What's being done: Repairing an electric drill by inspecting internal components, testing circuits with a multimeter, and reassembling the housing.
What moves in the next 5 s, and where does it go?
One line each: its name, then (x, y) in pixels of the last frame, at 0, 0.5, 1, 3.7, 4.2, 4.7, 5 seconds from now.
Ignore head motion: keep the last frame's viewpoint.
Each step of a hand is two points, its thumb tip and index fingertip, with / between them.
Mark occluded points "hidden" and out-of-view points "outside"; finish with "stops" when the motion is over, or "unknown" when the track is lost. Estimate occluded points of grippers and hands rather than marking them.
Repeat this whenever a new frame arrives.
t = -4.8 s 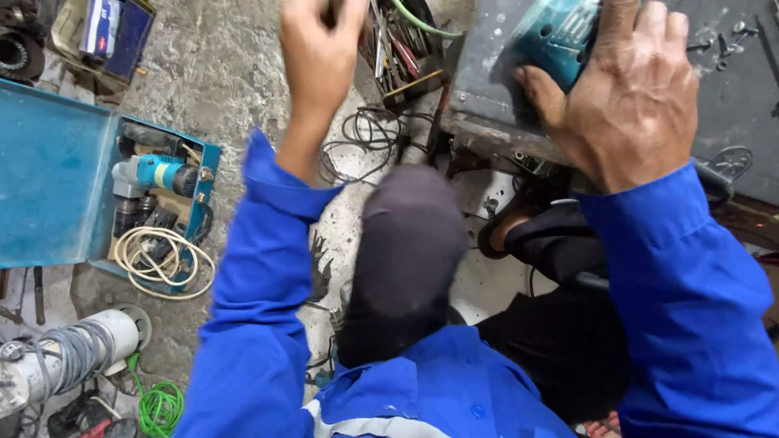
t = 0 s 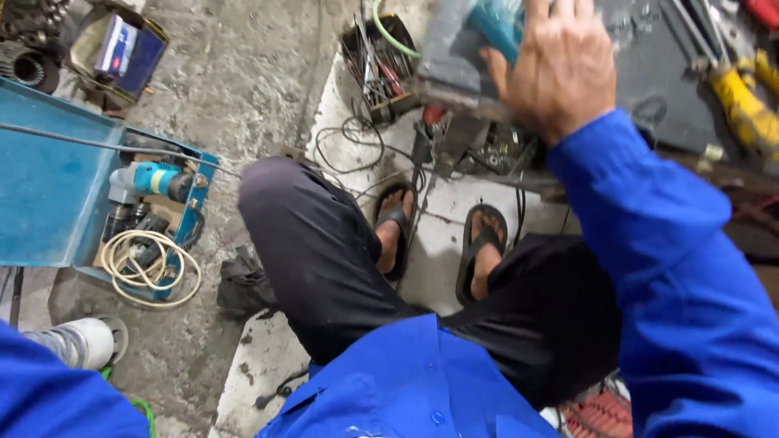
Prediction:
teal electric drill: (499, 24) (509, 2) (556, 53) hidden (571, 67) (550, 57) outside
grey power cord with plug: hidden (182, 184) (302, 178) (339, 197) (331, 191) (336, 196) (338, 195)
right hand: (488, 51)/outside (493, 58)/outside (543, 74)/(573, 109) unknown

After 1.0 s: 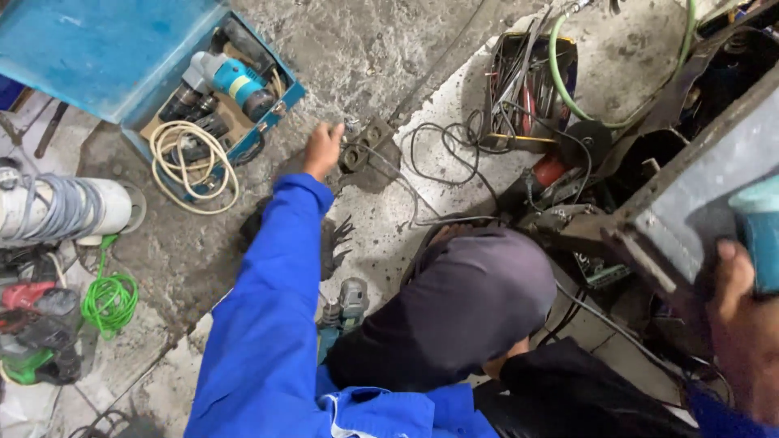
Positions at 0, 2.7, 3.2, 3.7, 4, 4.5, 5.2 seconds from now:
teal electric drill: (761, 231) hidden (766, 256) (770, 255) outside outside outside
grey power cord with plug: (383, 164) (407, 198) (403, 189) (405, 197) (407, 196) stops
left hand: (341, 124)/(334, 131) (402, 135)/(398, 141) (398, 135)/(396, 136) (402, 138)/(402, 142) (400, 144)/(404, 144) (406, 140)/(405, 141) (409, 139)/(409, 141)

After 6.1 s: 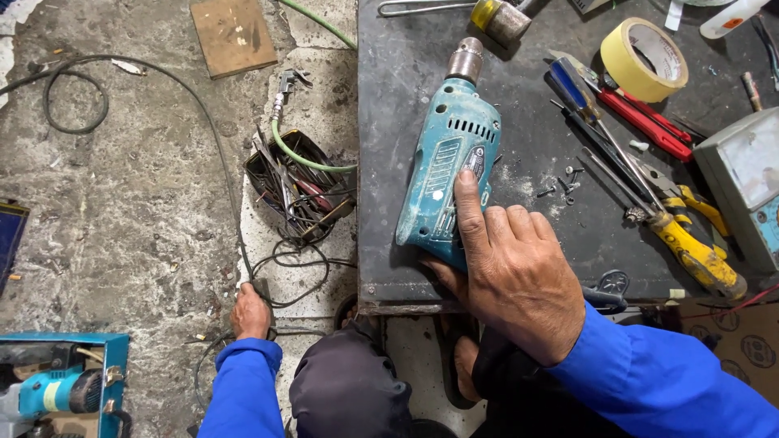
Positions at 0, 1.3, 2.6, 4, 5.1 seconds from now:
teal electric drill: (450, 174) (457, 177) (455, 177) (493, 150) (488, 151)
grey power cord with plug: (286, 332) (280, 327) (284, 331) outside outside
left hand: (250, 297)/(253, 295) (252, 296)/(250, 299) (252, 300)/(249, 298) (499, 236)/(518, 192) (491, 234)/(512, 184)
right hand: (420, 259)/(464, 175) (426, 264)/(469, 177) (425, 264)/(467, 177) (460, 268)/(517, 163) (457, 270)/(518, 185)

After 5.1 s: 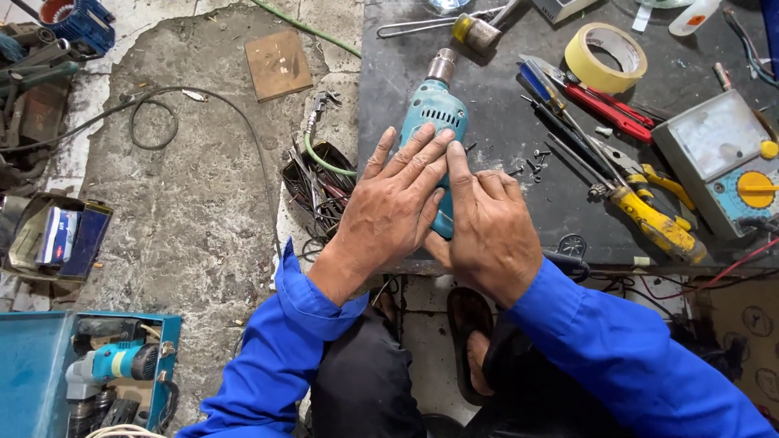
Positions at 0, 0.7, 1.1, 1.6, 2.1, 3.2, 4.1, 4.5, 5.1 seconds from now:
teal electric drill: (435, 122) (429, 125) (422, 152) (425, 147) (421, 148) (418, 145) (426, 163) stops
grey power cord with plug: (241, 341) (241, 341) (241, 341) (294, 304) (304, 304) (253, 260) hidden outside outside
left hand: (442, 188)/(456, 148) (417, 184)/(432, 157) (243, 237)/(241, 250) (279, 286)/(283, 285) (285, 283)/(280, 288) (271, 273)/(250, 278) (227, 291)/(228, 290) outside (495, 280)/(513, 225)
right hand: (420, 221)/(457, 146) (402, 228)/(438, 148) (399, 228)/(424, 154) (400, 227)/(424, 155) (396, 224)/(422, 154) (397, 219)/(421, 153) (516, 236)/(547, 158) outside/(487, 365) outside

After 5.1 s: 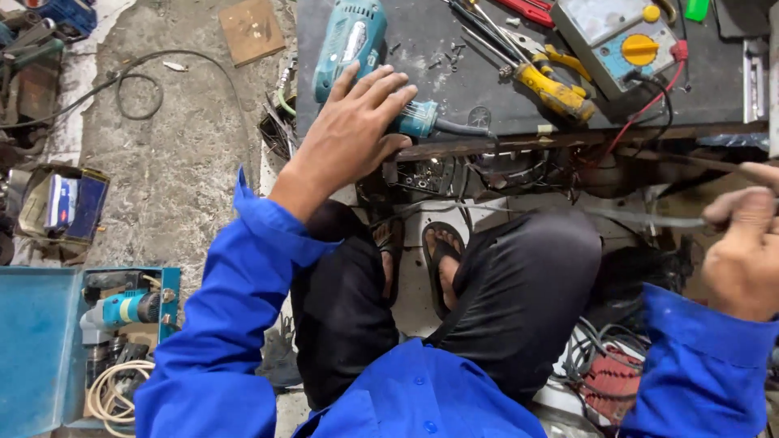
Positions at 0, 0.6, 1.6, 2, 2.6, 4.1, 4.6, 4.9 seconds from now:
teal electric drill: (351, 51) (358, 55) (374, 58) (374, 53) (374, 51) (365, 45) stops
grey power cord with plug: (645, 219) (591, 228) (483, 95) (489, 98) (485, 111) stops
yellow-handled screwdriver: (539, 84) (539, 84) (539, 84) (539, 84) (539, 84) (528, 182) (516, 195) (510, 195)
left hand: (407, 143)/(413, 88) (441, 141)/(436, 102) (466, 137)/(462, 88) (474, 126)/(465, 89) (449, 140)/(455, 88) (451, 143)/(449, 97) (451, 144)/(448, 97) (444, 143)/(451, 98)
right hand: (757, 192)/(731, 182) (601, 246)/(604, 245) (484, 110)/(479, 103) (484, 111)/(479, 102) (485, 116)/(494, 94) (531, 185)/(534, 161) (515, 199)/(522, 176) (502, 199)/(510, 179)

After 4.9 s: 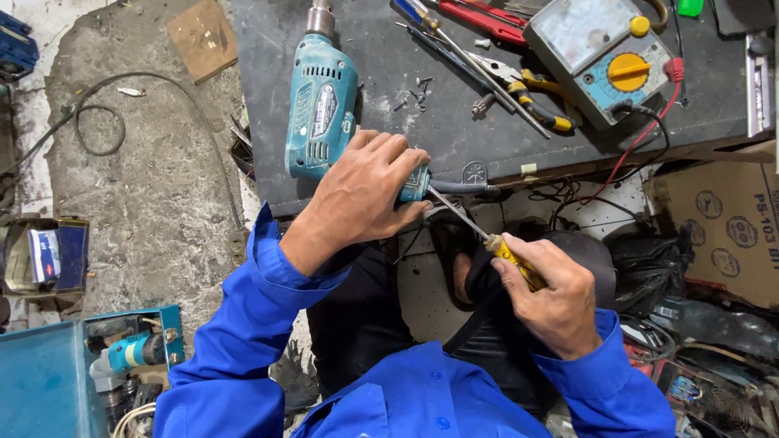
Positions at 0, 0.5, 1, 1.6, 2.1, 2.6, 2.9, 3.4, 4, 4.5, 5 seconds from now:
teal electric drill: (321, 109) (318, 109) (326, 125) stops
teal drill housing cover: hidden (313, 107) (287, 104) (252, 43) outside outside (476, 35) stops
yellow-handled screwdriver: (502, 249) (484, 257) (488, 255) (528, 192) (476, 126) (483, 128) stops
red and black multimeter test leads: (635, 148) (635, 148) (635, 148) (635, 148) (635, 148) (635, 148) (635, 148) (619, 174) (730, 157) (661, 166) (619, 105)
left hand: (424, 208)/(425, 161) (431, 202)/(420, 159) (387, 208)/(384, 126) (375, 165)/(385, 50) (501, 89)/(527, 38) (486, 65)/(527, 62) (479, 57)/(522, 39) (460, 299)/(472, 283) (576, 253)/(592, 199) (598, 215)/(606, 201) (591, 150)/(611, 148)
right hand: (493, 261)/(499, 240) (481, 271)/(488, 237) (485, 271)/(490, 237) (529, 207)/(531, 174) (479, 143)/(484, 109) (651, 165)/(674, 144) (617, 195)/(672, 181) (587, 200)/(596, 220) (732, 159)/(688, 174) (739, 158)/(653, 152) (556, 211)/(559, 189)

